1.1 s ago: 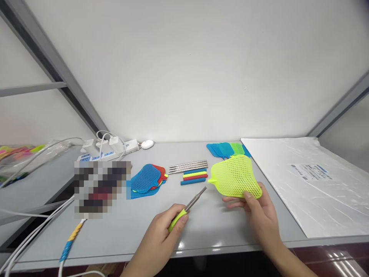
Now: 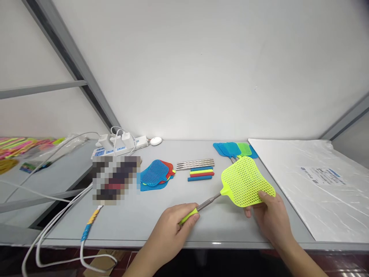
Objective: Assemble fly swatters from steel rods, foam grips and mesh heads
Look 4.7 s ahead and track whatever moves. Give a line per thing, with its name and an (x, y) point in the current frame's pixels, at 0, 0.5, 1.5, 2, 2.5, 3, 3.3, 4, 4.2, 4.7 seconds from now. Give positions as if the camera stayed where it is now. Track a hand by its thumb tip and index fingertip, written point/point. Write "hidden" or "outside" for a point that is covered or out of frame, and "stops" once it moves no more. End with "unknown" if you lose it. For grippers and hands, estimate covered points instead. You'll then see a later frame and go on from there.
neon yellow mesh swatter head: (247, 182) (246, 185) (284, 186) outside outside outside hidden outside outside hidden
telescopic steel rod with neon yellow grip: (197, 210) (200, 208) (214, 201) (226, 207) outside outside outside (201, 267) (189, 274) outside
left hand: (199, 214)/(200, 222) (202, 215)/(203, 221) (213, 206)/(208, 212) (130, 270)/(139, 241) (201, 272)/outside outside outside (202, 258)/outside (168, 264)/outside outside
right hand: (256, 187)/(248, 191) (235, 191)/(238, 204) (246, 185)/(253, 201) (312, 183)/(319, 211) (345, 257)/(285, 262) (327, 276)/(280, 236) outside/(252, 271) (275, 248)/outside (292, 249)/outside (342, 262)/outside

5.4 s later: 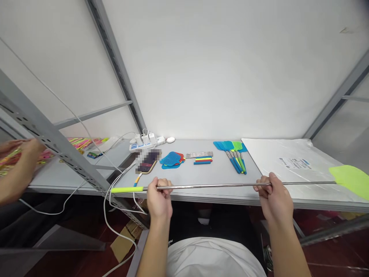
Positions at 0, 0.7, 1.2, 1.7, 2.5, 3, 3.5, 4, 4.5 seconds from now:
neon yellow mesh swatter head: (352, 181) outside outside (367, 180) (302, 183) (251, 190) (250, 182) (249, 177) (245, 177)
telescopic steel rod with neon yellow grip: (219, 185) (219, 188) (234, 184) (239, 187) (207, 188) (190, 193) (192, 191) (194, 191) (206, 186)
left hand: (158, 177)/(163, 195) (160, 179)/(164, 196) (159, 175)/(164, 182) (159, 181)/(162, 191) (140, 183)/(139, 192) (154, 184)/(153, 195) (157, 184)/(156, 197) (165, 187)/(165, 200) (187, 181)/(189, 189)
right hand: (273, 173)/(275, 193) (256, 176)/(259, 197) (272, 174)/(271, 191) (260, 177)/(257, 194) (275, 174)/(261, 171) (223, 187)/(209, 180) (261, 183)/(256, 175) (247, 180)/(248, 169) (242, 177)/(242, 168)

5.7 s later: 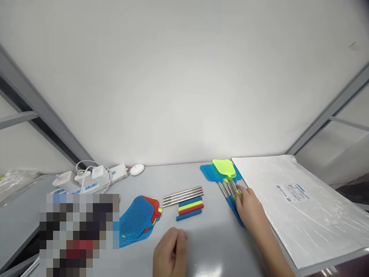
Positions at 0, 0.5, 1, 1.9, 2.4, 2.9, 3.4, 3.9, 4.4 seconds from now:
blue foam grip: (189, 215) (189, 215) (189, 215) (199, 242) (175, 262) outside outside outside (213, 263)
steel rod: hidden hidden hidden (180, 194) (195, 169) outside outside outside (218, 259)
right hand: (239, 194)/(237, 187) (237, 195)/(234, 191) (238, 197)/(236, 192) (185, 192)/(184, 193) (201, 177)/(198, 176) outside unknown

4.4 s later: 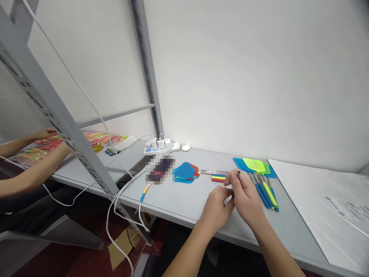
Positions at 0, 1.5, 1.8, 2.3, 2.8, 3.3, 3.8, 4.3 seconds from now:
blue foam grip: (232, 197) (209, 186) (209, 187) (215, 188) (226, 184) (225, 188) (238, 196) hidden
steel rod: (236, 180) (214, 169) (213, 170) (223, 167) (234, 168) (232, 178) (229, 188) (239, 198)
blue mesh swatter head: (184, 171) (184, 171) (184, 171) (184, 171) (185, 172) (184, 176) (188, 177) (215, 189)
left hand: (234, 198)/(240, 195) (207, 195)/(207, 186) (206, 194)/(206, 187) (183, 180)/(186, 173) (179, 181)/(184, 172) (184, 179)/(176, 169) (182, 183)/(185, 179) (210, 194)/(212, 195)
right hand: (232, 174)/(230, 186) (209, 162)/(210, 174) (207, 164)/(208, 175) (219, 160)/(218, 169) (230, 160)/(229, 170) (222, 172)/(221, 180) (226, 190)/(229, 186) (230, 195)/(226, 195)

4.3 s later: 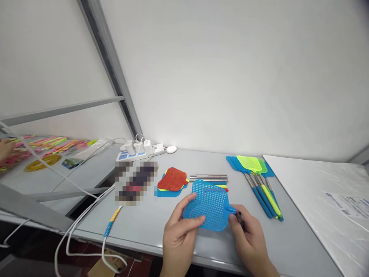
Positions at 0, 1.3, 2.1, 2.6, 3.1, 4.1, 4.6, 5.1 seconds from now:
steel rod: (240, 220) (220, 213) (219, 213) (212, 216) (217, 213) (222, 244) outside outside
blue mesh swatter head: (208, 205) (182, 190) (186, 193) (185, 186) (183, 192) (171, 232) (195, 262) (204, 260)
left hand: (202, 220)/(205, 223) (180, 202)/(181, 189) (199, 204)/(196, 196) (194, 198)/(193, 195) (194, 207)/(193, 194) (197, 236)/(203, 222) (226, 268)/(229, 248) (237, 274)/(246, 268)
right hand: (228, 217)/(223, 216) (221, 219)/(220, 222) (223, 219)/(219, 219) (217, 216)/(227, 237) (214, 216)/(217, 227) (228, 254)/(219, 250) outside outside

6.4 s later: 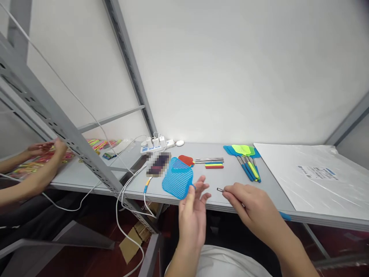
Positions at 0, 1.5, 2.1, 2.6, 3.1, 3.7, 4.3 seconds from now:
blue foam grip: (283, 215) (233, 199) (229, 205) (231, 210) (233, 216) hidden hidden
steel rod: (228, 193) (213, 194) (214, 199) (212, 195) (218, 204) (207, 198) (206, 198)
blue mesh swatter head: (178, 178) (172, 183) (177, 184) (179, 173) (182, 180) (174, 186) (173, 186)
left hand: (189, 185)/(197, 182) (185, 181)/(192, 178) (191, 186)/(200, 186) (201, 187)/(210, 185) (205, 194)/(214, 197) (193, 186)/(208, 188) (193, 188)/(208, 189)
right hand: (228, 195)/(224, 197) (228, 201)/(229, 199) (225, 207)/(233, 218) (220, 200)/(222, 215) (226, 206)/(229, 228) (211, 198)/(213, 211) (202, 194)/(204, 208)

